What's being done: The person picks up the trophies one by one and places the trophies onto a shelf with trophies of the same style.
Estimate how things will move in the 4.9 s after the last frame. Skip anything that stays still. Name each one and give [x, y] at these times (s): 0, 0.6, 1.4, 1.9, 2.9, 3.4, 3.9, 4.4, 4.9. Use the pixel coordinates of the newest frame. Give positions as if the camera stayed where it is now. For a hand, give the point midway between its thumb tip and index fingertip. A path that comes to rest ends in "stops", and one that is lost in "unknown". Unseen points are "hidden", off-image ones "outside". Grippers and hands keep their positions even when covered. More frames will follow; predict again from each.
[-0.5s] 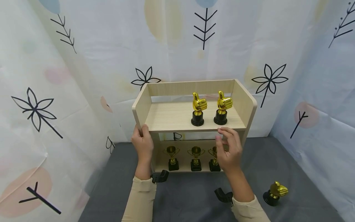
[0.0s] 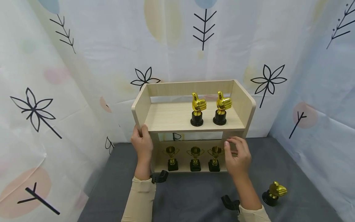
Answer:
right hand: [227, 142] [237, 148] [246, 154] [254, 157] [267, 165] [266, 168] [265, 169] [268, 171] [274, 175]

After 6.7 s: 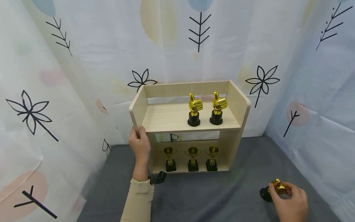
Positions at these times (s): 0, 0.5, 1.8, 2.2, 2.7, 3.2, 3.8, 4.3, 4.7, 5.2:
gold thumbs-up trophy with black base: [273, 190] [272, 189] [272, 189] [272, 189] [272, 188] [271, 186] [269, 184] [265, 183] [263, 182] [262, 179]
right hand: [280, 187] [275, 187] [274, 189] [274, 189] [274, 188] [274, 186] [272, 183] [269, 181] [269, 180] [265, 175]

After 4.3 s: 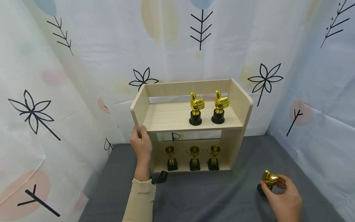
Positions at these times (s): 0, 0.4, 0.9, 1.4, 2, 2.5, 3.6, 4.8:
gold thumbs-up trophy with black base: [267, 183] [266, 181] [264, 179] [260, 176] [254, 169] [248, 164] [237, 155] [224, 149]
right hand: [271, 181] [272, 180] [267, 175] [263, 172] [256, 165] [250, 160] [239, 152] [224, 146]

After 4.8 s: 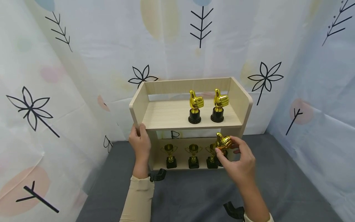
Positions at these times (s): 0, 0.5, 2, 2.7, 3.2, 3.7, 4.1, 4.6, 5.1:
gold thumbs-up trophy with black base: [222, 148] [216, 146] [196, 138] [191, 132] [190, 128] [187, 124] [186, 122] [185, 119] [184, 116]
right hand: [223, 145] [217, 142] [195, 134] [191, 128] [189, 125] [186, 120] [186, 118] [185, 115] [184, 113]

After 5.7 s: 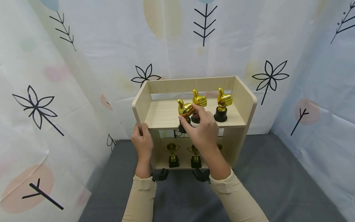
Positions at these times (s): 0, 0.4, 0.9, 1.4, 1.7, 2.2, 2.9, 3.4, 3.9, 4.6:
gold thumbs-up trophy with black base: [185, 115] [183, 114] [181, 113] [178, 112] [177, 111] [174, 110] [170, 109] stops
right hand: [185, 111] [183, 111] [180, 110] [178, 109] [176, 108] [173, 107] [170, 106] [168, 105] [170, 108] [172, 114]

